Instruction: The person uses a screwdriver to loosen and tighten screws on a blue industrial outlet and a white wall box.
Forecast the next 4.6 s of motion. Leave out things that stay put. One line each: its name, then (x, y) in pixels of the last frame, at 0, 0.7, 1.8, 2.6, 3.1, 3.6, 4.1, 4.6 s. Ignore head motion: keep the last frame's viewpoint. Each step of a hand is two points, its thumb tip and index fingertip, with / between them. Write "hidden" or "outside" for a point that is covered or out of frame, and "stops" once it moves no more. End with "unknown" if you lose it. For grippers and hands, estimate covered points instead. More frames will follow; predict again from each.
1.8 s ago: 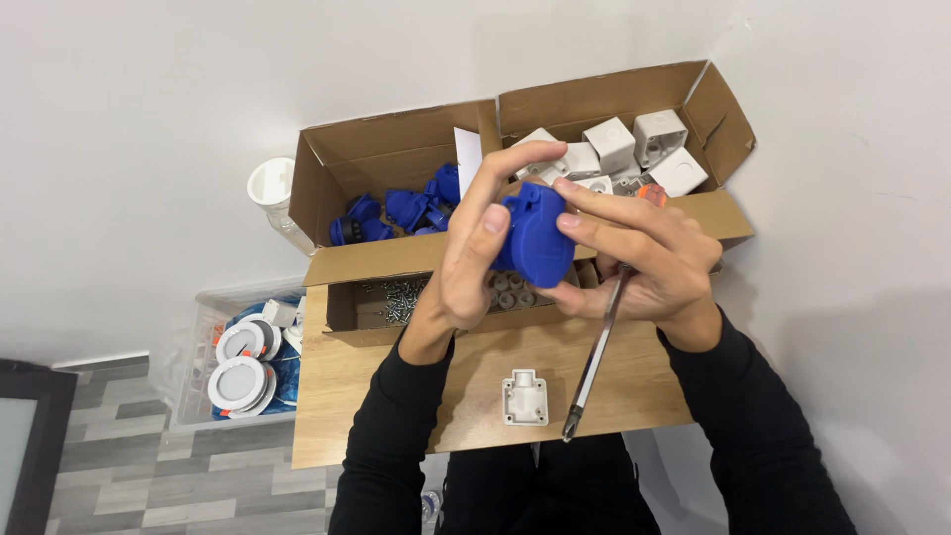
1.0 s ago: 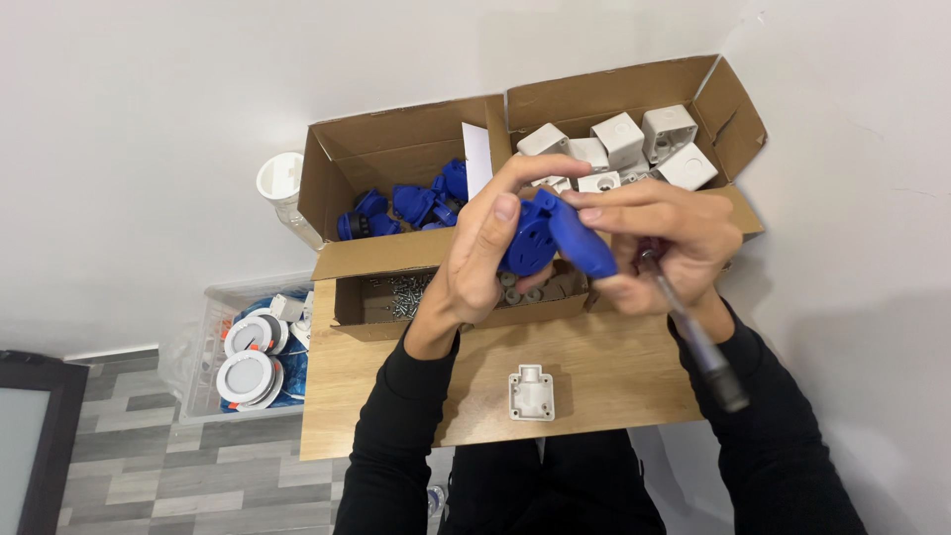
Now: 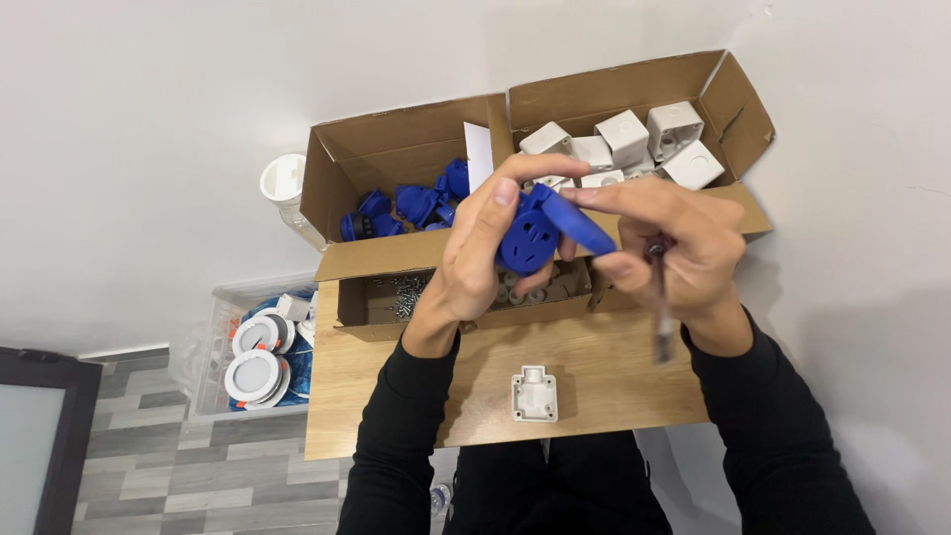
blue industrial outlet with flip lid: (535, 233) (534, 223) (552, 209) (552, 183) (411, 184) (366, 131) (395, 198) (395, 198)
orange-handled screwdriver: (658, 282) (621, 302) (654, 283) (648, 270) (572, 338) (551, 377) (551, 359) (587, 273)
empty white wall box: (533, 395) (533, 395) (533, 395) (533, 395) (533, 395) (527, 403) (520, 374) (532, 226)
left hand: (513, 187)/(581, 172) (532, 227)/(567, 156) (562, 233)/(553, 156) (554, 241)/(546, 134) (452, 196)/(411, 117) (379, 156)/(370, 120) (376, 144)/(368, 136) (538, 240)/(525, 175)
right hand: (604, 264)/(588, 196) (538, 259)/(568, 190) (596, 209)/(596, 186) (589, 206)/(600, 175) (521, 319)/(496, 292) (542, 438)/(510, 379) (537, 405)/(499, 358) (551, 278)/(548, 187)

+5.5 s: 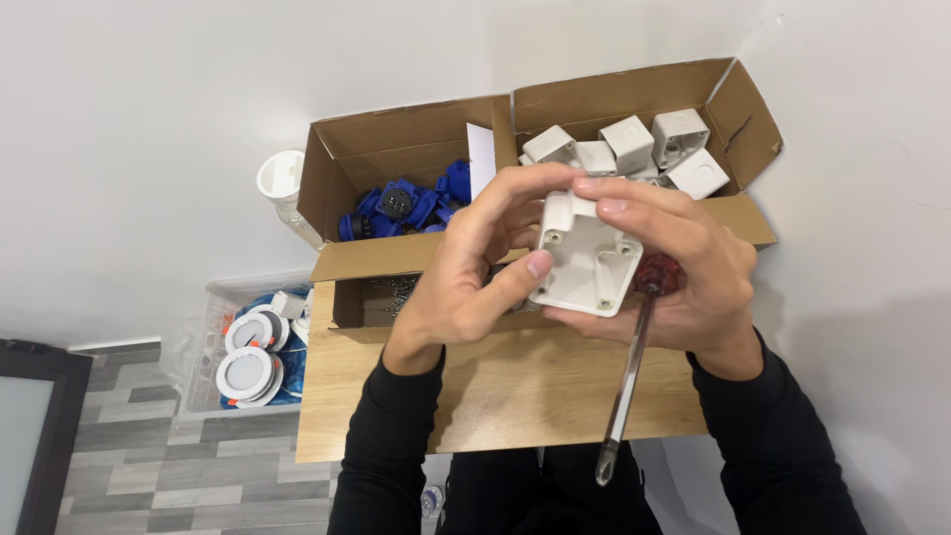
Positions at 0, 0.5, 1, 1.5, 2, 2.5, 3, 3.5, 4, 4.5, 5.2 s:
orange-handled screwdriver: (636, 351) (607, 354) (598, 365) (597, 367) (604, 350) (600, 351) (596, 353) (598, 354) (625, 335) (679, 336) (674, 321)
empty white wall box: (585, 257) (574, 252) (562, 263) (561, 263) (557, 252) (556, 247) (549, 248) (551, 249) (567, 243) (590, 234) (565, 220)
left hand: (551, 252)/(576, 176) (538, 241)/(572, 180) (522, 252)/(554, 204) (521, 253)/(553, 209) (563, 251)/(553, 193) (580, 256)/(555, 193) (575, 257)/(548, 197) (579, 256)/(548, 198) (545, 264)/(556, 178) (542, 276)/(581, 141) (562, 296)/(544, 141)
right hand: (538, 305)/(610, 207) (524, 294)/(598, 222) (513, 293)/(582, 238) (514, 294)/(578, 241) (521, 283)/(577, 220) (533, 269)/(575, 221) (542, 265)/(570, 227) (572, 252)/(559, 228) (529, 275)/(574, 199) (555, 299)/(625, 181) (565, 288)/(620, 175)

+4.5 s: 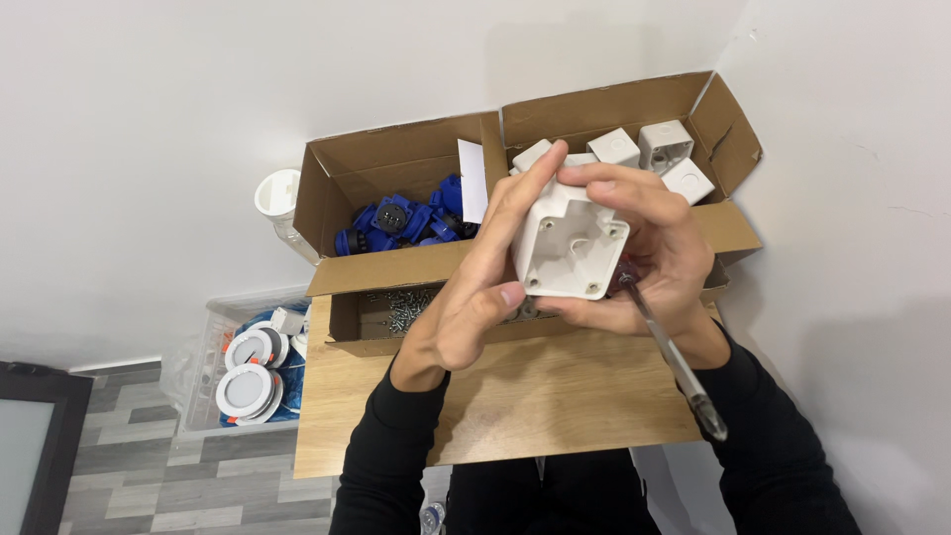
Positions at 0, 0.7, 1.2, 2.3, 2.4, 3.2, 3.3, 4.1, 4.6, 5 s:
orange-handled screwdriver: (660, 339) (658, 325) (678, 343) (689, 305) (685, 304) (768, 260) (776, 261) (663, 280) (668, 152) (642, 181)
empty white wall box: (569, 242) (543, 229) (531, 253) (563, 251) (564, 251) (527, 246) (506, 241) (591, 209) (653, 139) (626, 187)
left hand: (523, 284)/(560, 155) (544, 302)/(522, 156) (562, 330)/(482, 208) (559, 280)/(523, 253) (558, 275)/(518, 255) (525, 305)/(510, 181) (497, 291)/(502, 182) (583, 260)/(539, 217) (491, 188)/(498, 184) (429, 286)/(416, 254)
right hand: (542, 307)/(602, 191) (551, 295)/(597, 186) (578, 292)/(590, 198) (595, 284)/(559, 175) (594, 284)/(557, 174) (683, 231)/(668, 136) (694, 229)/(668, 152) (595, 264)/(627, 166) (644, 159)/(666, 121) (622, 187)/(642, 165)

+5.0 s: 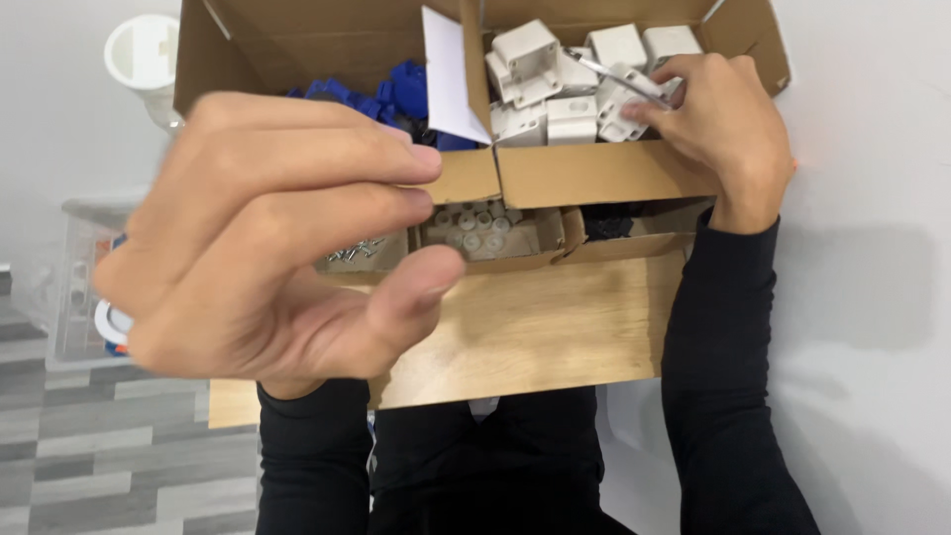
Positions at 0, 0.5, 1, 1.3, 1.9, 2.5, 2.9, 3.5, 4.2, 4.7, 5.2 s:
orange-handled screwdriver: (654, 98) (660, 81) (580, 237) (534, 327) (578, 312) (594, 312) (591, 316) (606, 309) stops
empty white wall box: (627, 103) (609, 84) (609, 84) (609, 84) (609, 84) (609, 84) (609, 84) (609, 84) hidden hidden hidden
white wall box with blue outlet attached: hidden hidden (290, 273) (290, 273) (282, 286) (174, 368) (289, 421) (492, 348) (488, 369) stops
left hand: (442, 259)/(408, 194) outside/(24, 246) (102, 254)/(87, 256) (230, 266)/(197, 271) (285, 279)/(270, 280) (170, 373)/(144, 366) (285, 417)/(260, 384) (512, 372)/(513, 340) (525, 379)/(499, 346) (505, 386)/(496, 362) (516, 378)/(511, 355)
right hand: (625, 103)/(649, 77) (616, 113)/(648, 65) (560, 211)/(555, 202) (528, 337)/(511, 332) (568, 332)/(556, 307) (566, 315)/(560, 305) (563, 326)/(558, 318) (492, 382)/(507, 327) (492, 386)/(496, 337) stops

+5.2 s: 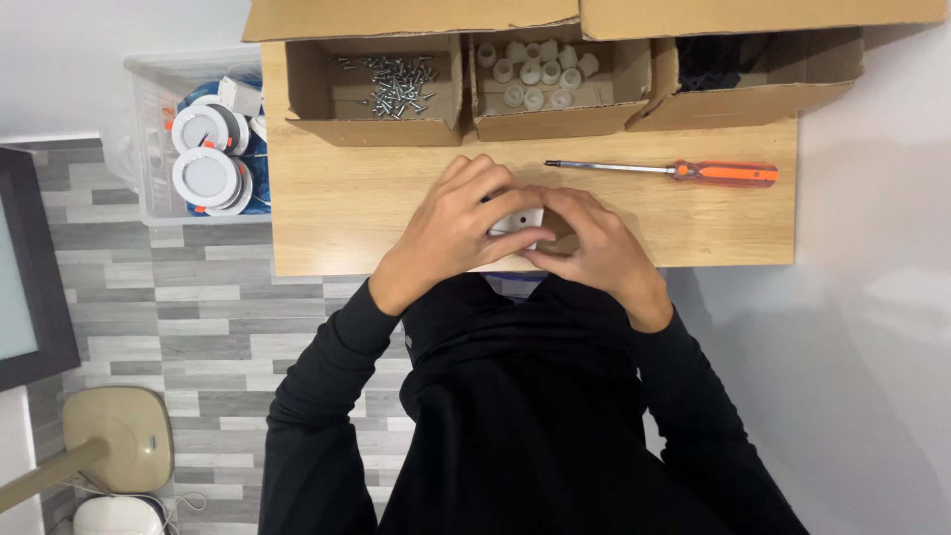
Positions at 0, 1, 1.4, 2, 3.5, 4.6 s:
orange-handled screwdriver: (663, 169) (663, 169) (663, 169) (663, 169) (646, 241) (641, 241)
white wall box with blue outlet attached: (514, 224) (522, 219) (515, 219) (509, 224) (484, 183) (483, 183)
small white cable grommet: (523, 220) (520, 183) (519, 167) hidden hidden hidden
left hand: (545, 229)/(543, 202) (536, 222)/(555, 215) (530, 181)/(517, 172) (537, 237)/(540, 237) (513, 219)/(482, 176) (514, 219)/(488, 173)
right hand: (521, 247)/(531, 193) (521, 244)/(534, 193) (524, 244)/(532, 188) (531, 247)/(541, 184) (729, 243)/(730, 229) (704, 244)/(705, 226)

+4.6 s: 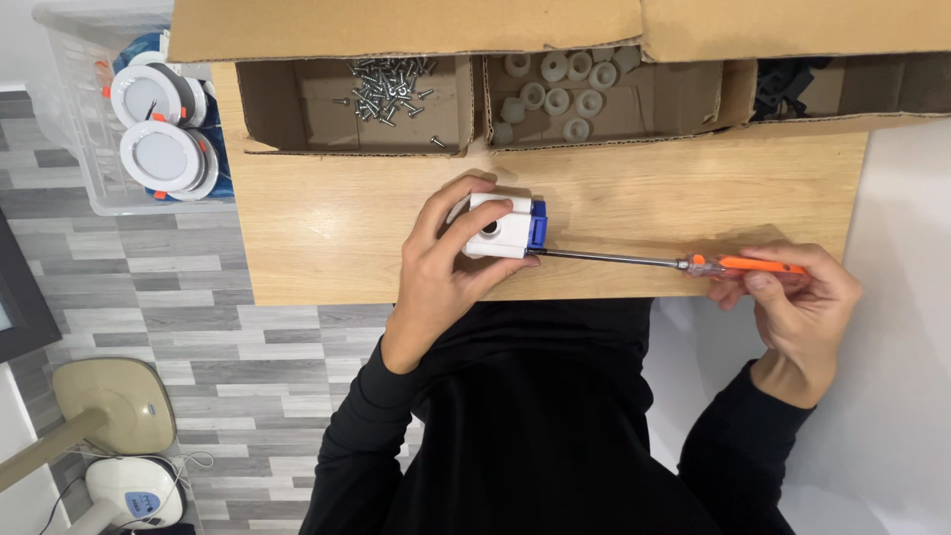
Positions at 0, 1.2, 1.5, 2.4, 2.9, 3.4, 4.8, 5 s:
right hand: (752, 278)/(753, 253) (744, 260)/(737, 251) (737, 285)/(757, 267) (746, 277)/(739, 249) (733, 299)/(762, 271) (736, 289)/(751, 277) (756, 295)/(764, 266) (757, 266)/(733, 262)

